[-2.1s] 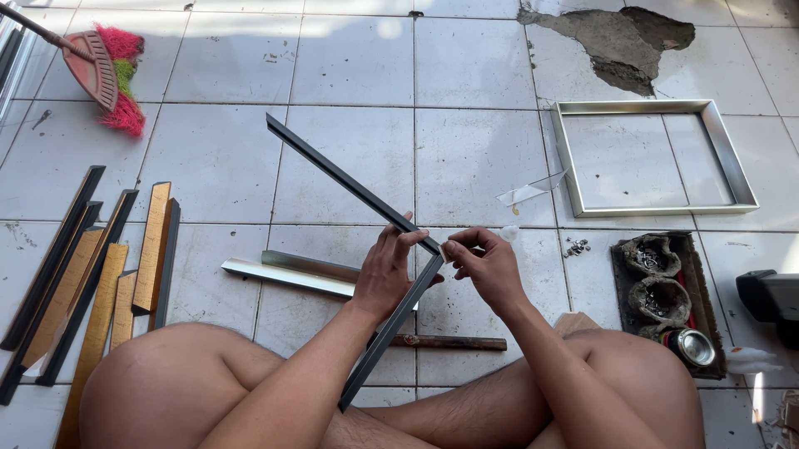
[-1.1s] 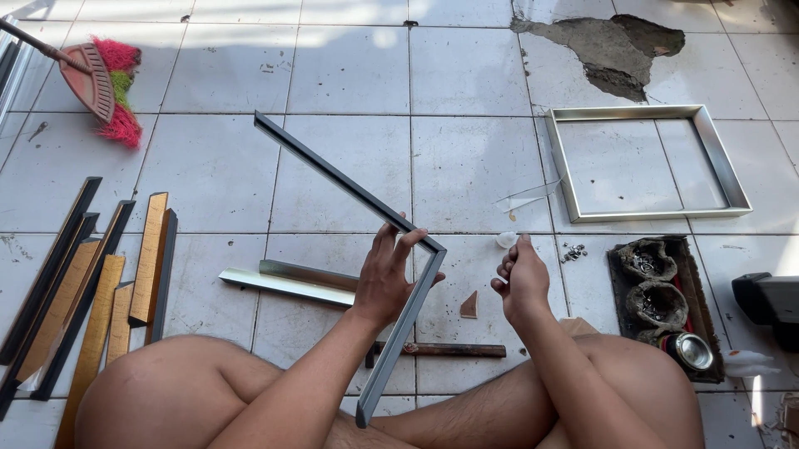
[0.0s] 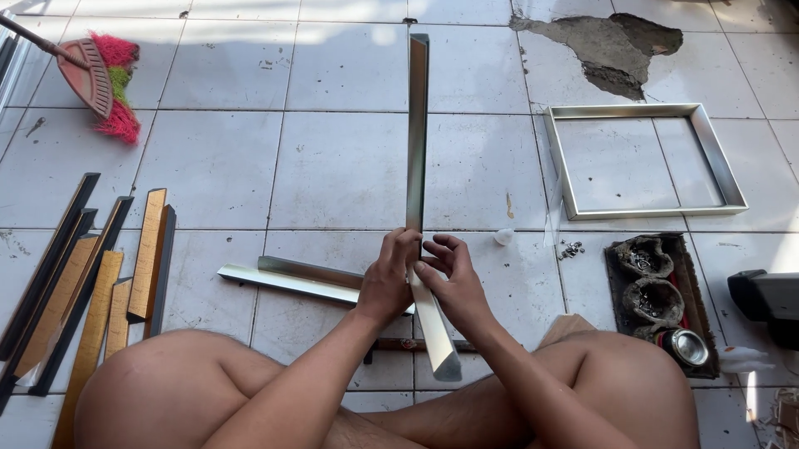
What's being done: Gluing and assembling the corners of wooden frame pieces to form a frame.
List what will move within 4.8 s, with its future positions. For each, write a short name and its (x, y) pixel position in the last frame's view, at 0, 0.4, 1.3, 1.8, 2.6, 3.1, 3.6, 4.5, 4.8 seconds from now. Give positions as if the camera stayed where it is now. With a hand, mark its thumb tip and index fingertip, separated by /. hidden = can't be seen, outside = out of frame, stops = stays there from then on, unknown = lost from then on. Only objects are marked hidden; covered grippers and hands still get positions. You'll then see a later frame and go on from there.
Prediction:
L-shaped joined frame corner: (416, 181) (432, 183) (360, 194) (377, 182) (382, 183) (382, 182) (381, 183) (355, 190) (361, 196)
small white glue bottle: (503, 237) (503, 237) (503, 237) (503, 237) (456, 263) (453, 262) (455, 260) (514, 240) (513, 238)
left hand: (423, 272)/(419, 243) (434, 278)/(435, 234) (404, 273)/(417, 230) (403, 263)/(418, 231) (401, 265)/(420, 231) (403, 265)/(421, 231) (403, 264)/(419, 230) (406, 260)/(409, 228) (405, 265)/(403, 217)
right hand: (424, 260)/(440, 236) (402, 283)/(438, 240) (403, 273)/(437, 237) (495, 244)/(517, 223) (443, 274)/(444, 265) (439, 272)/(441, 264) (440, 270)/(442, 264) (508, 262)/(530, 240) (410, 282)/(418, 256)

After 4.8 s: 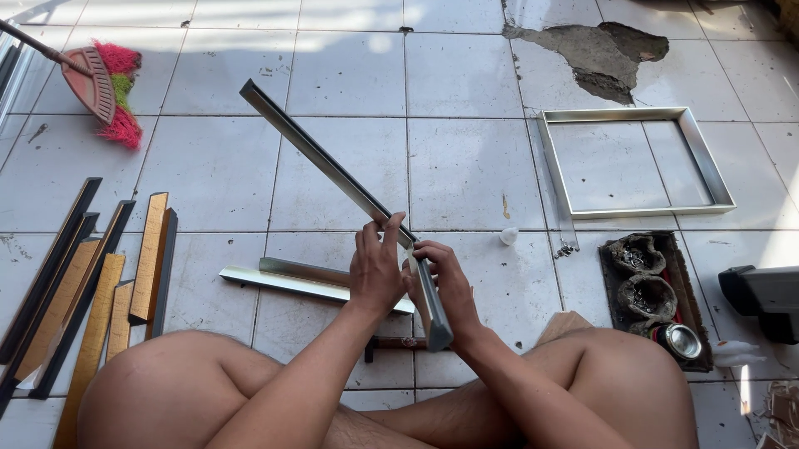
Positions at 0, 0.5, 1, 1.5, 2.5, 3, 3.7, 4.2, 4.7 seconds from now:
L-shaped joined frame corner: (358, 193) (372, 198) (372, 197) (372, 205) (371, 221) (372, 219) (383, 215) stops
long silver frame strip: (316, 289) (316, 289) (316, 289) (316, 289) (316, 289) (316, 289) (316, 289) (319, 293) (365, 281)
left hand: (402, 261)/(400, 214) (401, 219)/(390, 210) (406, 222)/(397, 221) (403, 222)/(396, 226) (404, 228)/(391, 226) (397, 227)/(387, 228) (402, 264)/(399, 262) (381, 274)/(376, 293) (383, 292)/(379, 296)
right hand: (407, 277)/(414, 251) (470, 226)/(468, 219) (467, 228)/(461, 221) (462, 221)/(455, 218) (451, 223)/(437, 237) (443, 232)/(434, 256) (442, 254)/(437, 250) (401, 316)/(399, 295) (450, 289)/(428, 282)

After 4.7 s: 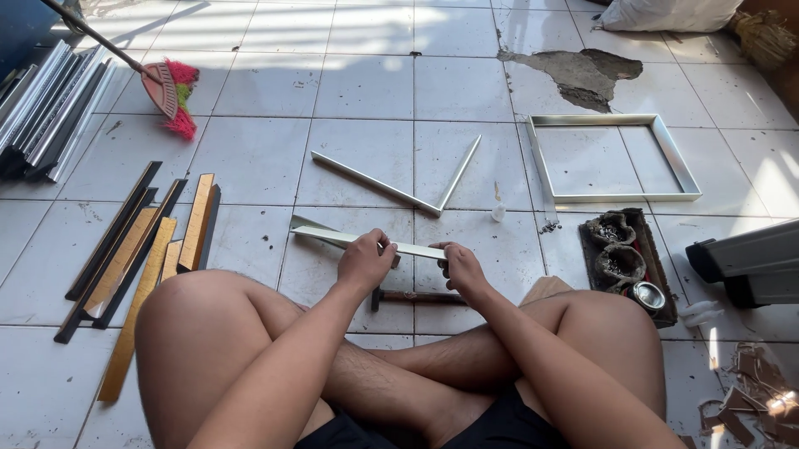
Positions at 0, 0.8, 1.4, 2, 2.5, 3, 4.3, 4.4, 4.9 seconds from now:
long silver frame strip: (375, 244) (388, 202) (372, 201) (372, 201) (372, 201) (370, 200) (369, 192) stops
short silver frame strip: (342, 243) (346, 236) (354, 232) (374, 211) (345, 211) (355, 221) stops
left hand: (390, 248)/(386, 253) (386, 257)/(388, 252) (409, 237)/(415, 225) (419, 223)/(414, 215) (400, 237)/(403, 229) (414, 240)/(407, 225) (412, 243)/(407, 233) stops
right hand: (450, 251)/(431, 248) (441, 236)/(445, 220) (426, 244)/(424, 229) (444, 209)/(440, 210) (432, 233)/(437, 221) (431, 244)/(431, 245) (432, 243)/(434, 234) stops

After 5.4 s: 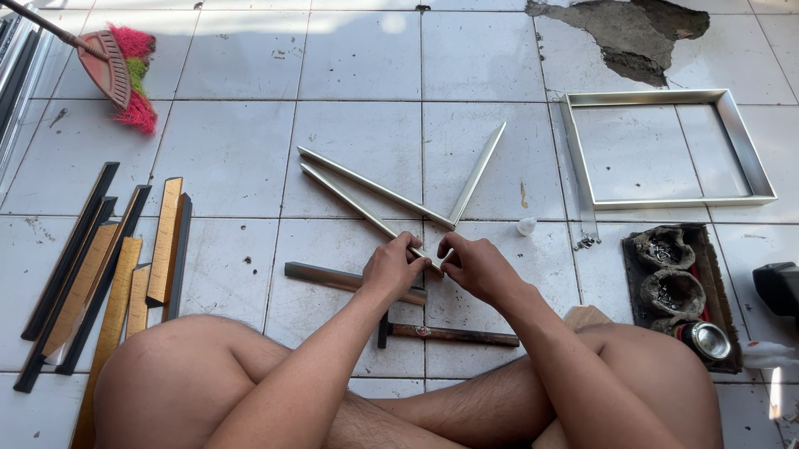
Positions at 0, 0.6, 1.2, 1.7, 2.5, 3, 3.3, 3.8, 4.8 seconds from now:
long silver frame strip: (373, 220) (373, 218) (372, 219) (372, 218) (380, 231) (437, 262) stops
long clear protective film strip: hidden hidden hidden hidden (431, 244) (445, 226) (444, 217) (420, 228) (445, 223)
left hand: (423, 263)/(417, 249) (423, 263)/(417, 250) (422, 263)/(417, 248) (422, 263)/(416, 249) (420, 267)/(410, 239) (391, 221)/(395, 206) (386, 210)/(396, 213) (408, 218)/(401, 234) (443, 238)/(450, 254)
right hand: (445, 270)/(442, 256) (439, 272)/(443, 249) (444, 267)/(449, 251) (446, 269)/(439, 253) (447, 244)/(453, 232) (481, 228)/(484, 210) (507, 221)/(506, 204) (437, 247)/(447, 219) (444, 221)/(440, 229)

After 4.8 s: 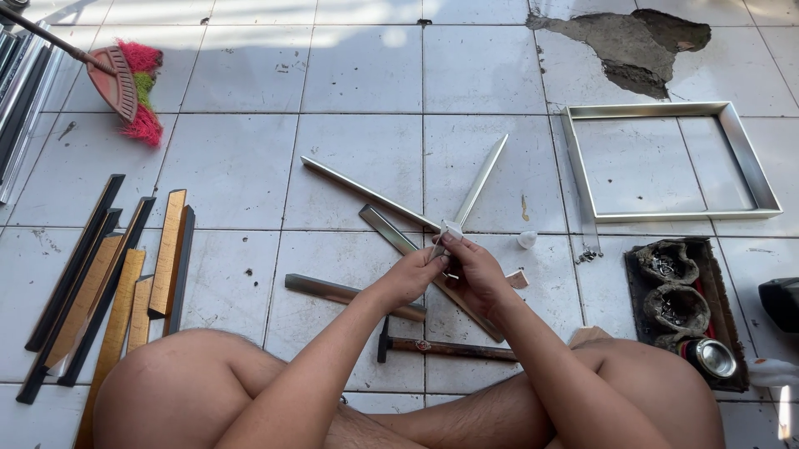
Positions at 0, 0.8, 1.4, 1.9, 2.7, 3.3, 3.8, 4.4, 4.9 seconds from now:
long clear protective film strip: (446, 237) (422, 239) (424, 268) (450, 243) (440, 242) (436, 245) (437, 241) (429, 245) (452, 246)
left hand: (444, 252)/(451, 268) (422, 239)/(433, 250) (425, 269)/(419, 282) (434, 253)/(438, 252) (435, 255)/(439, 249) (435, 254)/(430, 247) (430, 253)/(430, 241) (428, 252)/(422, 247) (446, 269)/(441, 250)
right hand: (445, 235)/(441, 243) (420, 273)/(420, 271) (420, 263)/(419, 267) (453, 231)/(442, 242) (442, 242)/(442, 236) (440, 253)/(433, 249) (442, 252)/(434, 240) (437, 255)/(434, 241) (449, 238)/(450, 232)

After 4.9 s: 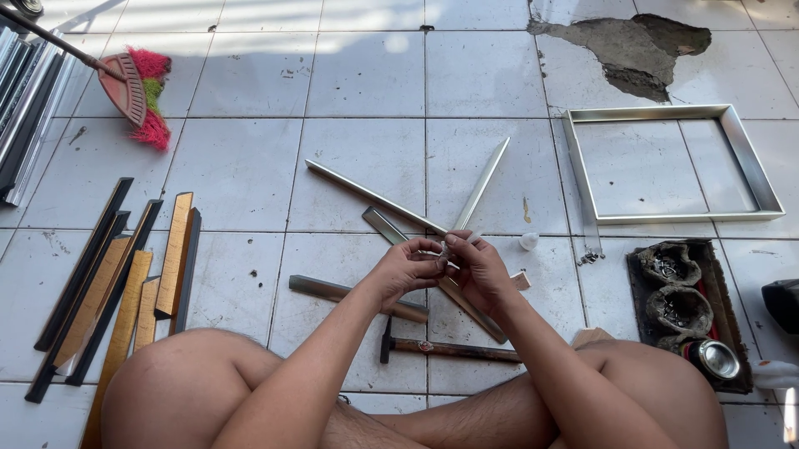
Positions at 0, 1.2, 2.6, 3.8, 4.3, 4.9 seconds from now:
long silver frame strip: (446, 286) (379, 240) (361, 244) stops
short silver frame strip: (345, 294) (345, 294) (345, 294) (438, 257) (484, 233) (426, 197)
long clear protective film strip: (452, 248) (196, 93) stops
left hand: (446, 269)/(440, 252) (400, 272)/(410, 237) (396, 263)/(410, 252) (442, 275)/(435, 269) (446, 267)/(448, 249) (436, 239)/(419, 229)
right hand: (449, 239)/(450, 233) (454, 284)/(441, 246) (425, 287)/(428, 271) (424, 324)/(434, 305) (457, 281)/(456, 277) (448, 256)/(459, 247)

